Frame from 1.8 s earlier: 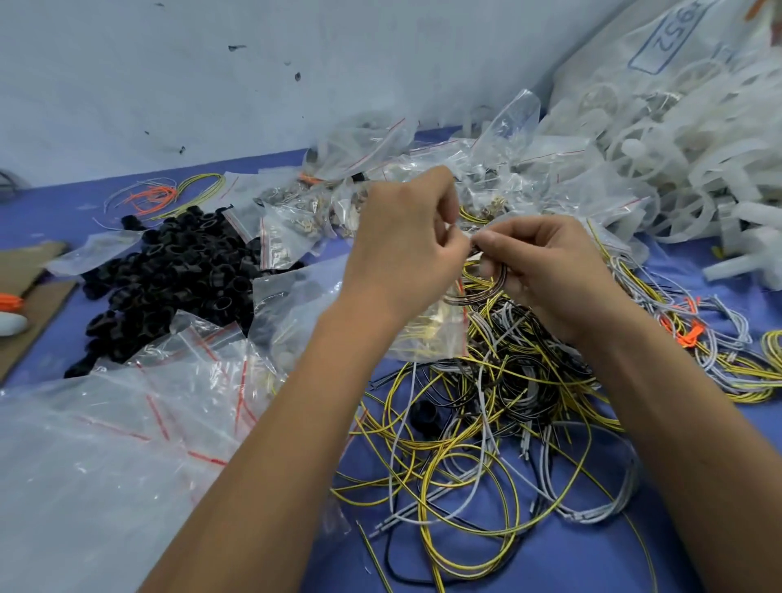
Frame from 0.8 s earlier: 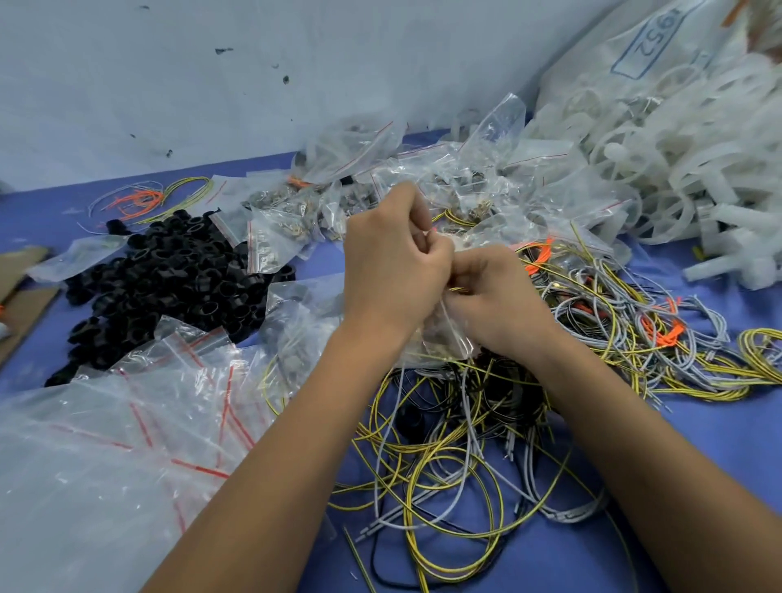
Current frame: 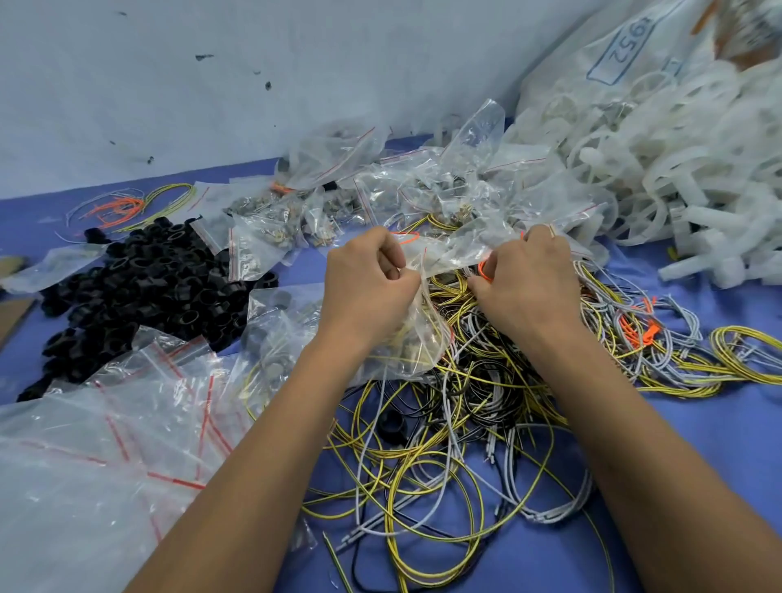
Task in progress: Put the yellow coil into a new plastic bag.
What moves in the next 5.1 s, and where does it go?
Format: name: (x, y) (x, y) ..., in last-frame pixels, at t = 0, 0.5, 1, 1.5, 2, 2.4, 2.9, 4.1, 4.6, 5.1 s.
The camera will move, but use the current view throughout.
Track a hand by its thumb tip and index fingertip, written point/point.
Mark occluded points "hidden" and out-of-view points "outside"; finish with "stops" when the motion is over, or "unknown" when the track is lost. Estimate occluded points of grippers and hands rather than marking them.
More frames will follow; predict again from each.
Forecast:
clear zip bag of parts: (379, 342) (368, 332) (372, 327) (377, 324) (336, 322) (385, 321) (303, 273) (312, 275) (323, 280) (377, 323)
black wire coil: hidden hidden hidden hidden (345, 325) (333, 305) (321, 282) (330, 289) hidden hidden
orange wire coil: (485, 268) (433, 232) (488, 169) (408, 275) (284, 324) (319, 355) (300, 312) (305, 318) (313, 321) (334, 350)
yellow wire coil: hidden hidden hidden hidden hidden hidden (380, 307) (369, 393) (433, 257) (488, 221)
left hand: (403, 276)/(404, 271) (384, 266)/(383, 263) (383, 254)/(383, 249) (394, 227)/(390, 225) (465, 253)/(468, 243) (389, 216)/(390, 212) (232, 187)/(219, 185) (250, 191)/(238, 188) (268, 193)/(256, 187) (397, 237)/(390, 233)
right hand: (469, 270)/(496, 267) (455, 230)/(459, 224) (509, 190)/(511, 192) (440, 251)/(430, 250) (435, 300)/(417, 300) (437, 246)/(431, 260) (402, 305)/(405, 302) (369, 366)/(369, 358) (449, 224)/(451, 222) (520, 192)/(519, 189)

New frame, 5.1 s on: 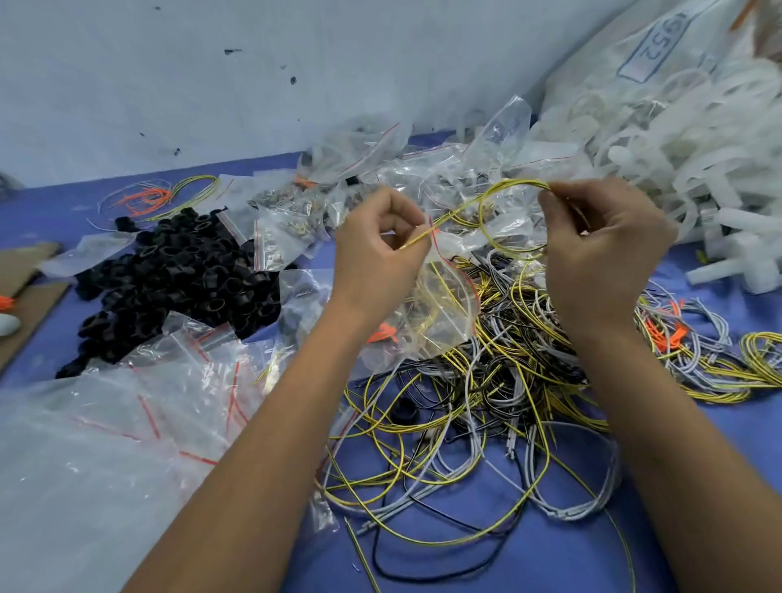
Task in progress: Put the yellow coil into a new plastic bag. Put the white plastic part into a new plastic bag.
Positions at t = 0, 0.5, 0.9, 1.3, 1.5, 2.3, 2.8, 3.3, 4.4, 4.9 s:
clear zip bag of parts: (401, 315) (404, 311) (413, 319) (361, 313) (366, 314) (373, 309) (376, 313) (387, 308) (423, 319) (412, 308)
orange wire coil: (381, 333) (392, 333) (372, 334) (350, 336) (356, 337) (367, 335) (364, 333) (361, 333) hidden (379, 337)
yellow wire coil: (516, 218) (548, 214) (477, 251) (461, 315) (381, 300) (378, 291) (372, 299) (387, 293) (439, 316) (417, 311)
white plastic wheel part: hidden hidden hidden hidden hidden hidden hidden hidden (481, 208) (459, 266)
left hand: (423, 232)/(417, 227) (405, 222)/(405, 220) (431, 232)/(430, 232) (451, 222)/(451, 218) (473, 227)/(472, 219) (485, 232)/(481, 234) (459, 254)/(446, 243) (569, 244)/(558, 229) (447, 277)/(449, 272) (427, 246)/(431, 237)
right hand: (550, 189)/(548, 186) (583, 180)/(584, 174) (489, 216)/(489, 215) (458, 244)/(442, 266) (458, 282)/(448, 288) (463, 257)/(468, 281) (471, 231)/(501, 180) (606, 223)/(595, 225) (516, 212)/(518, 208) (486, 252)/(487, 246)

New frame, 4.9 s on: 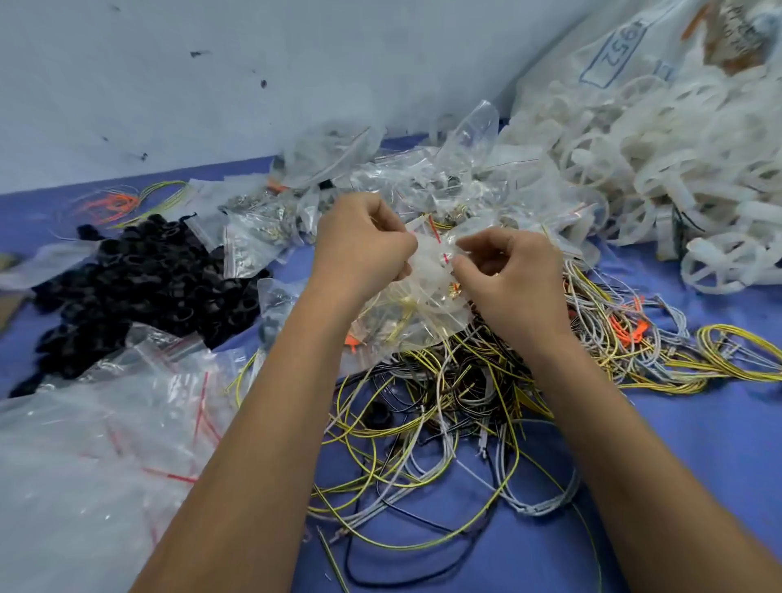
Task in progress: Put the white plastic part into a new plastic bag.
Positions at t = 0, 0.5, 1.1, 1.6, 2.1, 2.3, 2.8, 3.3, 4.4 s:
clear zip bag of parts: (385, 312) (341, 311) (340, 318) (368, 315) (378, 312) (378, 312) (412, 312) (407, 317) (331, 324)
orange wire coil: (352, 342) (341, 346) (325, 350) (341, 352) (350, 351) (350, 351) hidden hidden (318, 363)
yellow wire coil: (389, 315) (332, 299) (334, 300) (365, 298) (390, 296) (390, 296) hidden hidden hidden
white plastic wheel part: (430, 269) (412, 326) (324, 313) (336, 313) (344, 309) (344, 309) (332, 306) (320, 304) (299, 354)
white plastic wheel part: hidden hidden hidden hidden hidden (686, 238) (464, 227) (476, 242) (331, 317)
left hand: (395, 250)/(398, 242) (448, 244)/(458, 234) (469, 240)/(470, 236) (592, 254)/(590, 261) (660, 273)/(659, 280) (654, 239)/(656, 248) (426, 240)/(412, 239) (428, 232)/(417, 242) (469, 236)/(456, 243)
right hand: (454, 255)/(455, 249) (418, 302)/(421, 285) (404, 321)/(406, 326) (564, 263)/(585, 278) (672, 284)/(677, 235) (685, 245)/(679, 222) (499, 198)/(499, 201) (513, 222)/(514, 224) (398, 322)/(385, 325)

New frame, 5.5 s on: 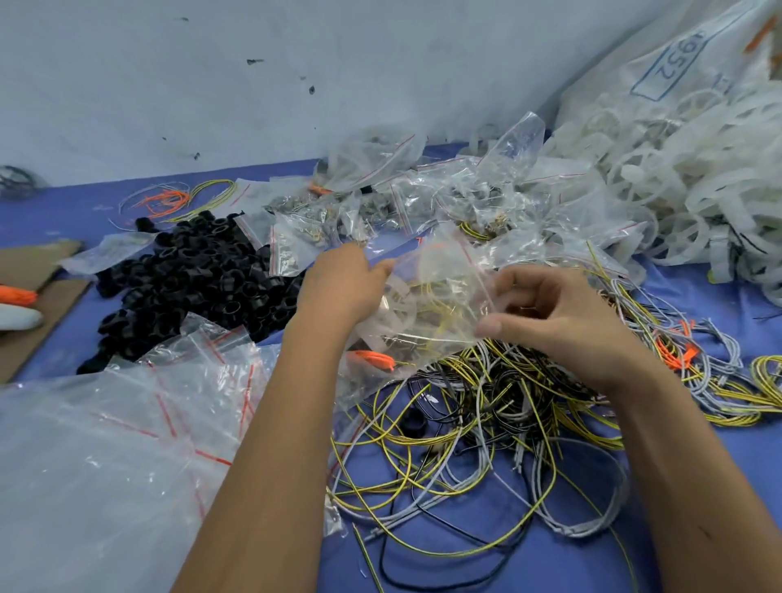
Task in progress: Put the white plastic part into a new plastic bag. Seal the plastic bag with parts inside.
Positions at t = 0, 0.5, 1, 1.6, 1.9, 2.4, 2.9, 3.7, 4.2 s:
clear zip bag of parts: (409, 312) (406, 348) (407, 363) (441, 352) (430, 359) (423, 365) (425, 370) stops
orange wire coil: (373, 359) (404, 388) (404, 430) (491, 394) (471, 386) (460, 382) stops
yellow wire coil: (428, 306) (435, 318) (451, 322) (455, 292) (424, 310) (419, 311) stops
white plastic wheel part: hidden (367, 378) (360, 420) (447, 407) (429, 397) (419, 400) stops
white plastic wheel part: hidden (386, 333) (377, 356) (417, 354) (402, 355) (391, 365) stops
left hand: (388, 258)/(364, 292) (404, 258)/(379, 294) (393, 294)/(383, 284) (413, 310)/(392, 318) (386, 263)/(386, 277) (405, 237)/(400, 221) (437, 274)/(433, 267) stops
right hand: (478, 320)/(479, 305) (523, 258)/(520, 274) (537, 215)/(532, 230) (469, 234)/(488, 226) (494, 244)/(494, 238) (464, 258)/(477, 239) (451, 267)/(456, 261) (447, 270)/(450, 274) (449, 265)/(447, 271)

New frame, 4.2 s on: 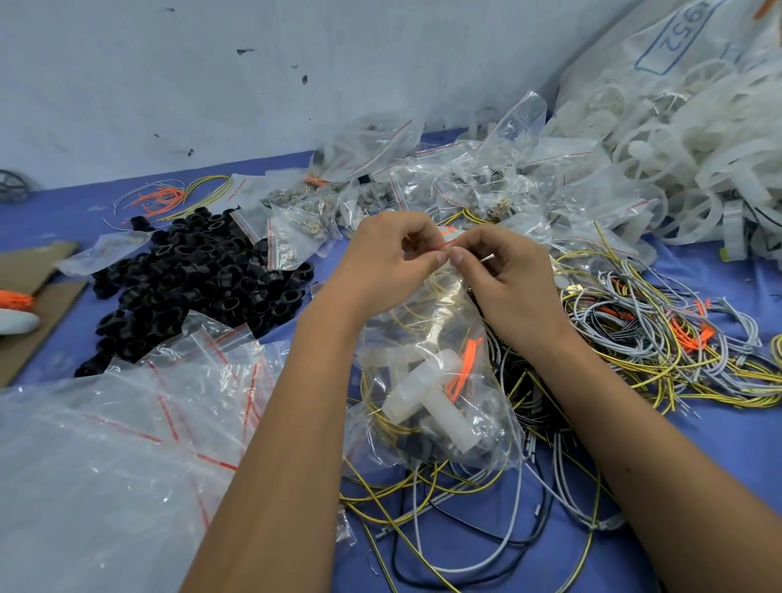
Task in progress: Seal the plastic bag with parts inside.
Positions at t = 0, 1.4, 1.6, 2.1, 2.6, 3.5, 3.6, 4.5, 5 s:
left hand: (441, 257)/(439, 258) (428, 263)/(426, 261) (420, 266)/(418, 264) (414, 263)/(412, 266) (407, 262)/(405, 263) (374, 260)/(374, 260) (370, 260)/(369, 260) (384, 263)/(378, 262) (362, 265)/(360, 262)
right hand: (453, 251)/(450, 257) (453, 253)/(453, 257) (452, 256)/(452, 260) (451, 259)/(450, 263) (458, 254)/(457, 259) (466, 248)/(467, 250) stops

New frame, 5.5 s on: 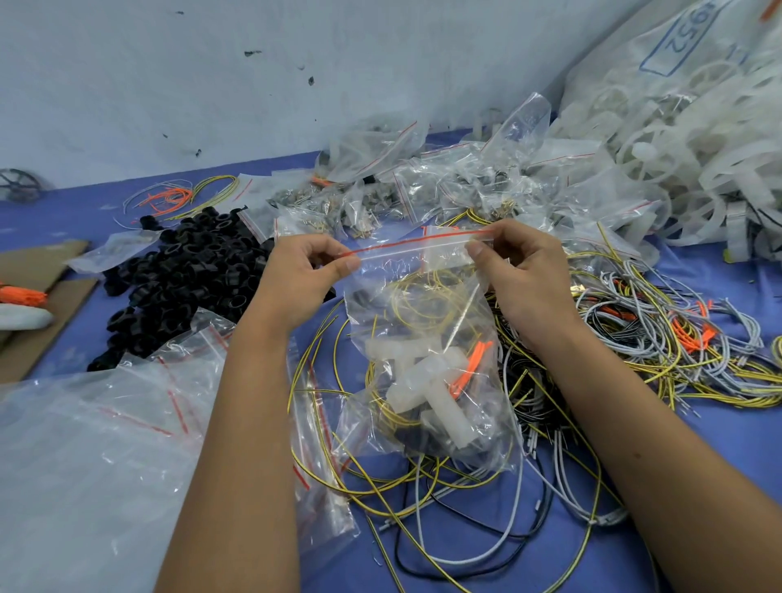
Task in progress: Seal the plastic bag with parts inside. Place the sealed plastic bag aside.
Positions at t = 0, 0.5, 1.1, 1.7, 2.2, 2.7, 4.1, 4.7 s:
clear zip bag of parts: (425, 352) (428, 350) (385, 299) (387, 53) (281, 136) stops
orange wire coil: (470, 367) (473, 369) (421, 349) (372, 81) (284, 149) stops
white plastic wheel part: (429, 385) (430, 384) (385, 366) (340, 83) hidden hidden hidden hidden
white plastic wheel part: (397, 351) (400, 349) (360, 326) hidden hidden hidden hidden hidden
empty clear zip bag: hidden hidden hidden hidden (235, 382) (235, 382) (320, 323) (411, 230)
left hand: (356, 262)/(353, 262) (346, 257)/(344, 260) (301, 218)/(306, 222) (302, 120)/(318, 135) (405, 253)/(410, 249) (316, 238)/(330, 238) (333, 253)/(325, 243) (281, 320)/(313, 328)
right hand: (471, 242)/(471, 246) (476, 239)/(475, 242) (389, 310)/(399, 306) (407, 95)/(400, 97) (417, 256)/(435, 243) (324, 336)/(337, 333) (379, 265)/(381, 276) (524, 200)/(523, 202)

